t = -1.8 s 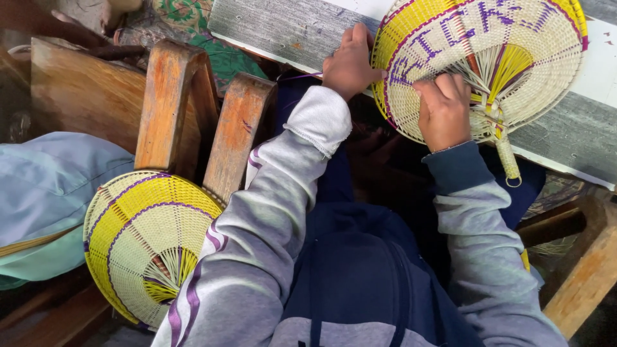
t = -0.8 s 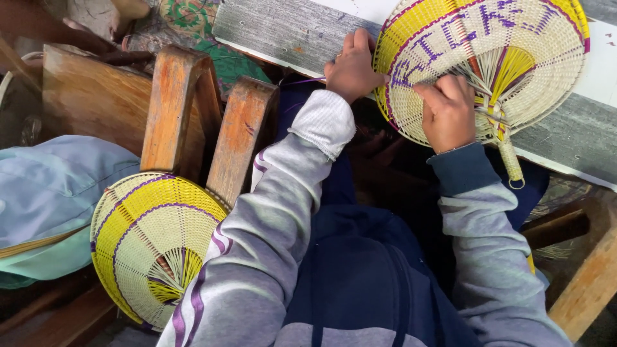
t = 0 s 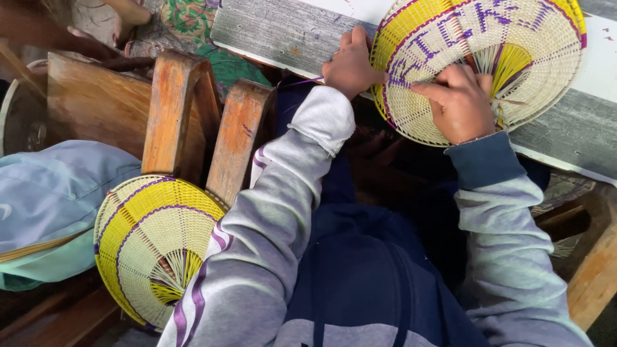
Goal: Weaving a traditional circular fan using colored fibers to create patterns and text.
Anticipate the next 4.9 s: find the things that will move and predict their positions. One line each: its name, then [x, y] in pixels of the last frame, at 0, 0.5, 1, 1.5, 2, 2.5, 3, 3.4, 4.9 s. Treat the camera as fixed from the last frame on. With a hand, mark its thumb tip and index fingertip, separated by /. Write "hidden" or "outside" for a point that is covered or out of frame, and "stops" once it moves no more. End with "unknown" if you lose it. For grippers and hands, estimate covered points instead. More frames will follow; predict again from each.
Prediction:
thin wooden weaving needle: [465, 95] [469, 93] [468, 93] [458, 100] [459, 98] [458, 99] [459, 99] [457, 98] [409, 99]
left hand: [391, 79]/[368, 49] [392, 80]/[369, 48] [392, 79]/[369, 48] [393, 79]/[368, 48] [393, 79]/[369, 48] [393, 79]/[369, 45] [392, 75]/[371, 49] [389, 84]/[369, 51] [379, 79]/[400, 63]
right hand: [430, 93]/[411, 86] [439, 91]/[415, 80] [436, 90]/[412, 81] [424, 91]/[420, 89] [427, 88]/[421, 87] [427, 86]/[420, 85] [428, 88]/[421, 87] [428, 88]/[419, 88] [408, 107]/[410, 104]

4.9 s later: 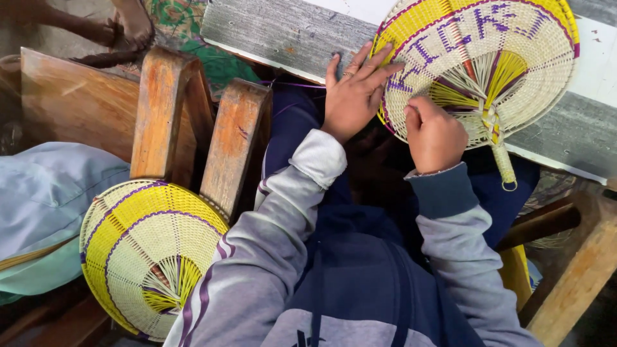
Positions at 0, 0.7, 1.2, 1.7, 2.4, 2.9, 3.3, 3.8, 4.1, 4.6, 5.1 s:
thin wooden weaving needle: [410, 102] [444, 132] [403, 100] [403, 100] [450, 125] [459, 113] [456, 110] stops
purple fiber strand: [318, 87] [318, 87] [318, 87] [318, 87] [318, 87] [318, 87] [318, 87] [318, 87] [311, 85] [397, 92] [397, 91]
left hand: [380, 81]/[402, 66] [400, 102]/[395, 71] [401, 100]/[396, 71] [400, 101]/[396, 72] [402, 102]/[396, 72] [403, 102]/[397, 72] [403, 102]/[397, 72] [377, 86]/[388, 70] [385, 89]/[385, 69] [387, 90]/[380, 63] [384, 90]/[380, 64]
right hand: [409, 110]/[410, 107] [413, 109]/[404, 99] [412, 114]/[405, 98] [414, 114]/[405, 99] [422, 107]/[414, 95] [420, 102]/[409, 94] [423, 98]/[411, 95] [424, 99]/[413, 94] [426, 98]/[413, 93] [422, 99]/[414, 92] [428, 100]/[416, 93]

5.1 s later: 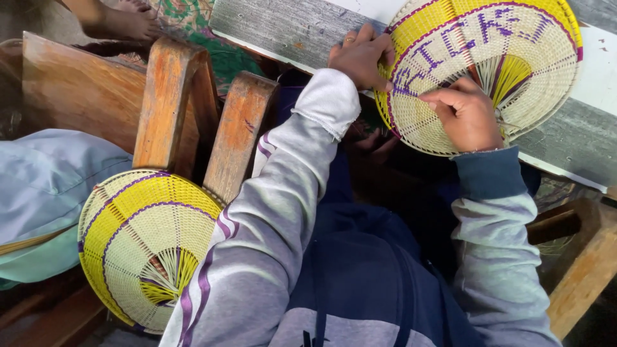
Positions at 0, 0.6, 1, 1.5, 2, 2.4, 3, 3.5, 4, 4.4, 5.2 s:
thin wooden weaving needle: [461, 109] [474, 110] [473, 110] [463, 110] [460, 109] [463, 110] [466, 109] [477, 106] [454, 142] [416, 105] [413, 103]
right hand: [433, 101]/[422, 94] [446, 108]/[423, 94] [435, 107]/[424, 92] [437, 99]/[420, 94] [439, 100]/[422, 93] [442, 102]/[422, 94] [444, 102]/[421, 95] [447, 110]/[427, 95] [427, 118]/[424, 109] [417, 116]/[415, 112] [414, 114]/[411, 111]

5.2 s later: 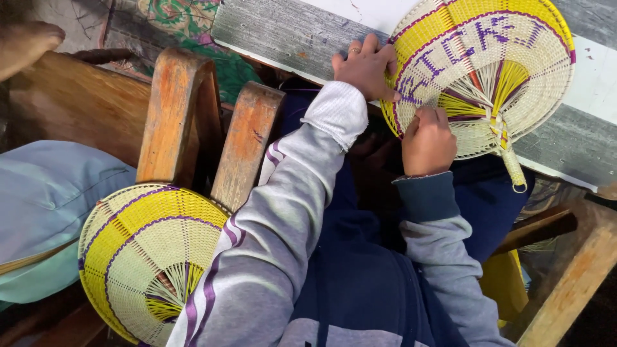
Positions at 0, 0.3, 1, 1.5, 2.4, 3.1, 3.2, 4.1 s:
thin wooden weaving needle: [418, 110] [419, 111] [421, 109] [428, 118] [440, 95] [431, 80] [433, 80] [476, 113]
right hand: [420, 121]/[417, 118] [423, 125]/[421, 118] [424, 121]/[421, 119] [427, 122]/[423, 114] [423, 100]/[430, 103] [416, 99]/[424, 96] [416, 98]/[425, 98] [433, 106]/[437, 112]

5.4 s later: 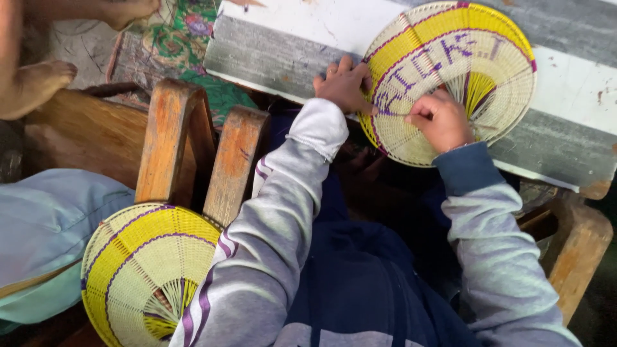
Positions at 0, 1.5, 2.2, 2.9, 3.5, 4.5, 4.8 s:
thin wooden weaving needle: [436, 120] [449, 122] [447, 117] [450, 123] [450, 123] [440, 123] [440, 123]
purple fiber strand: [381, 113] [385, 113] [385, 114] [297, 110] stops
right hand: [406, 118]/[414, 117] [417, 121]/[413, 118] [416, 119]/[406, 119] [422, 125]/[406, 115] [422, 123]/[406, 115] [413, 118]/[405, 114] [413, 116]/[404, 112]

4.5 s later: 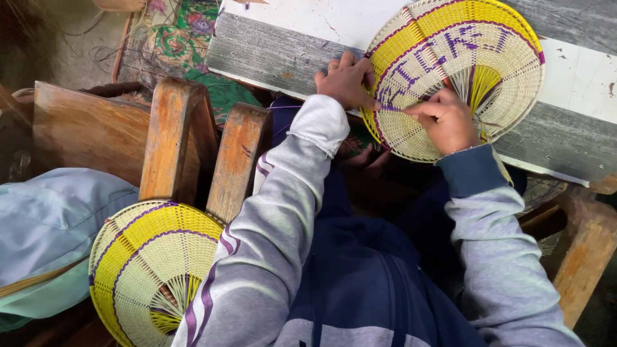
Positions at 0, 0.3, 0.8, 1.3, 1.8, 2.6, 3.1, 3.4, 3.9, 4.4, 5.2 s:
purple fiber strand: [296, 107] [295, 107] [292, 107] [294, 106] [293, 107] [314, 106] [316, 106] [314, 106] [315, 107] [306, 109] [292, 108]
left hand: [380, 109]/[369, 87] [379, 109]/[369, 87] [376, 109]/[368, 86] [380, 108]/[369, 86] [378, 106]/[369, 87] [394, 109]/[381, 74] [393, 108]/[381, 73] [393, 108]/[381, 73] [395, 109]/[380, 77] [389, 109]/[378, 77] [372, 109]/[380, 77]

